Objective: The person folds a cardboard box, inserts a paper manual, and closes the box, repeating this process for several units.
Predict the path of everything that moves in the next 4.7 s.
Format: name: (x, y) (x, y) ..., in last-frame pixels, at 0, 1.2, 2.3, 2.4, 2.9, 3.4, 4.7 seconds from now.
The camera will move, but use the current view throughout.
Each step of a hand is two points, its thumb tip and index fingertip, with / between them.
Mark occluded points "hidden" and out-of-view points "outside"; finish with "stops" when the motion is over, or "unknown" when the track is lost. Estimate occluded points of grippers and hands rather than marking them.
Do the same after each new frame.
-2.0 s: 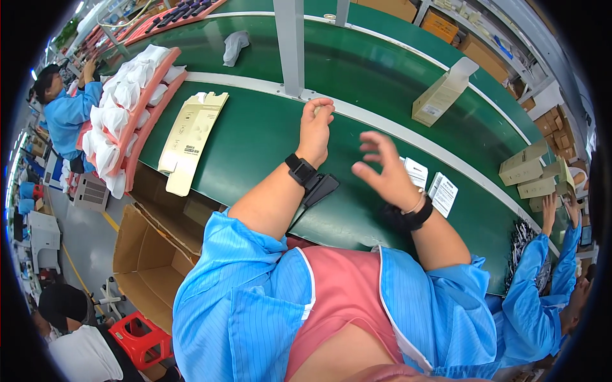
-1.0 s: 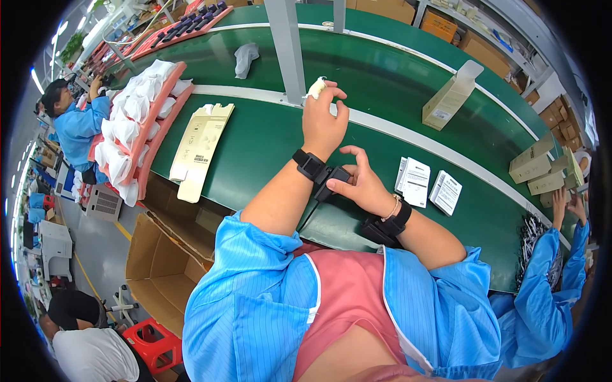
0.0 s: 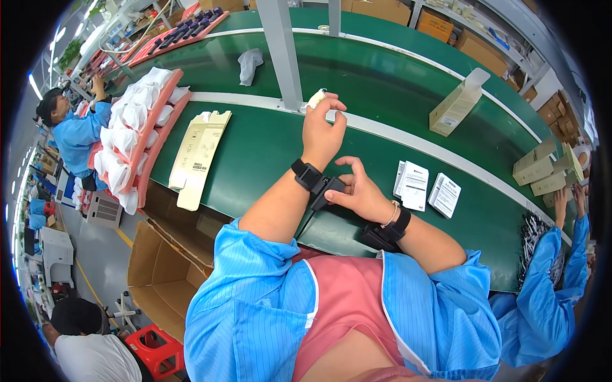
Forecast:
cream cardboard box: (198, 158) (198, 158) (198, 158) (198, 158) (198, 158) (206, 130) (401, 123)
left hand: (341, 113)/(342, 107) (398, 177)/(395, 189) (402, 183)/(399, 195) (402, 183)/(399, 195) (251, 122)/(230, 107) (214, 147)/(186, 129) (373, 142)/(351, 98)
right hand: (327, 194)/(336, 164) (395, 111)/(406, 96) (395, 107)/(396, 90) (394, 107)/(395, 92) (401, 145)/(396, 138) (399, 147)/(395, 141) (378, 142)/(389, 106)

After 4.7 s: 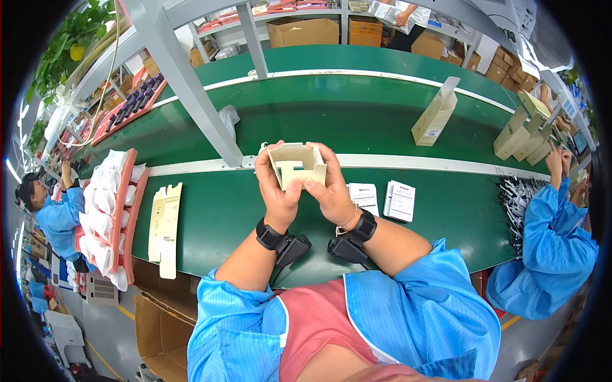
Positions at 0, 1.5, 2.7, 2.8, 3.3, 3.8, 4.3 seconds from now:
cream cardboard box: (298, 167) (278, 190) (272, 172) (270, 171) (281, 172) (255, 172) (273, 137)
white paper manual: (363, 198) (363, 198) (360, 200) (362, 201) (298, 143) hidden hidden
left hand: (300, 182)/(274, 145) (298, 192)/(289, 164) (291, 179)/(271, 154) (292, 180)/(271, 153) (304, 196)/(282, 152) (303, 193)/(278, 152) (286, 178)/(261, 153)
right hand: (306, 180)/(311, 140) (315, 185)/(311, 167) (374, 224)/(369, 211) (376, 211)/(372, 204) (321, 128)/(302, 126) (297, 141)/(291, 127) (314, 117)/(318, 105)

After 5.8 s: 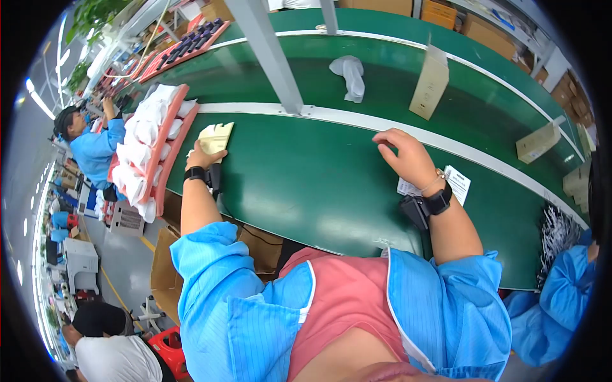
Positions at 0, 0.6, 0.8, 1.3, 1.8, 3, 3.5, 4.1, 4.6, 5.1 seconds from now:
cream cardboard box: (214, 139) (208, 115) (258, 110) (381, 122) (366, 136) (356, 124) (359, 123) (376, 125) (373, 114) (364, 103)
white paper manual: (405, 187) (405, 187) (405, 187) (405, 187) (405, 187) (407, 178) (416, 175) (394, 102) hidden hidden
left hand: (225, 153)/(199, 137) (223, 123)/(194, 106) (278, 124)/(238, 81) (386, 150)/(378, 112) (377, 162)/(364, 121) (354, 128)/(330, 104) (356, 131)/(336, 102) (367, 157)/(350, 104) (364, 157)/(345, 108) (353, 140)/(335, 106)
right hand: (383, 146)/(378, 139) (382, 147)/(379, 141) (380, 146)/(376, 130) (400, 116)/(402, 84) (387, 141)/(378, 116) (407, 201)/(398, 165) (428, 183)/(425, 177) (434, 104)/(423, 92) (383, 125)/(386, 98) (375, 106)/(376, 85)

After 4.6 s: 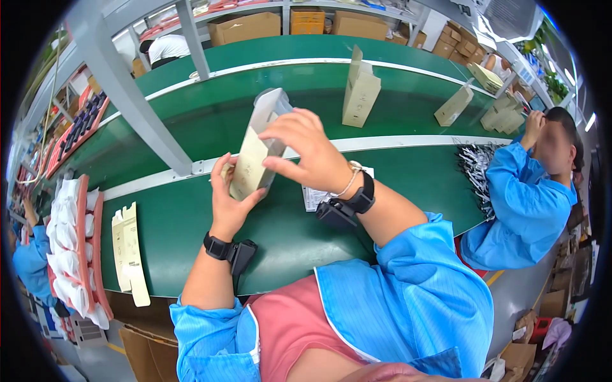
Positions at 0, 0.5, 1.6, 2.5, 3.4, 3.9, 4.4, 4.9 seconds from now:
cream cardboard box: (256, 151) (244, 144) (271, 103) stops
left hand: (265, 193)/(231, 154) (249, 181)/(220, 155) (263, 203)/(260, 184) (277, 207)/(278, 187) stops
right hand: (270, 158)/(264, 131) (256, 142)/(251, 121) (267, 190)/(260, 184) (280, 198)/(268, 188) (285, 205)/(271, 190) (285, 205)/(273, 190) (282, 202)/(273, 188) (280, 200)/(271, 188)

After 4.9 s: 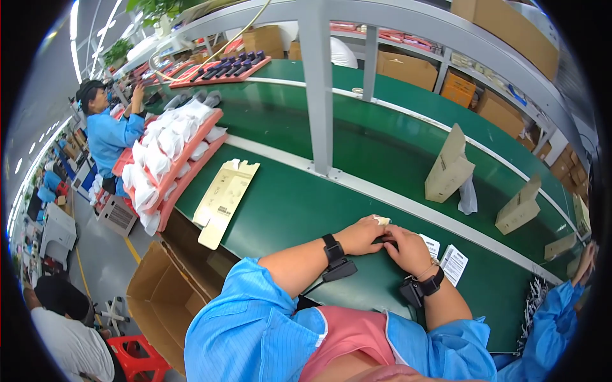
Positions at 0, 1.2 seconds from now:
right hand: (388, 243)/(388, 229) (380, 252)/(376, 241)

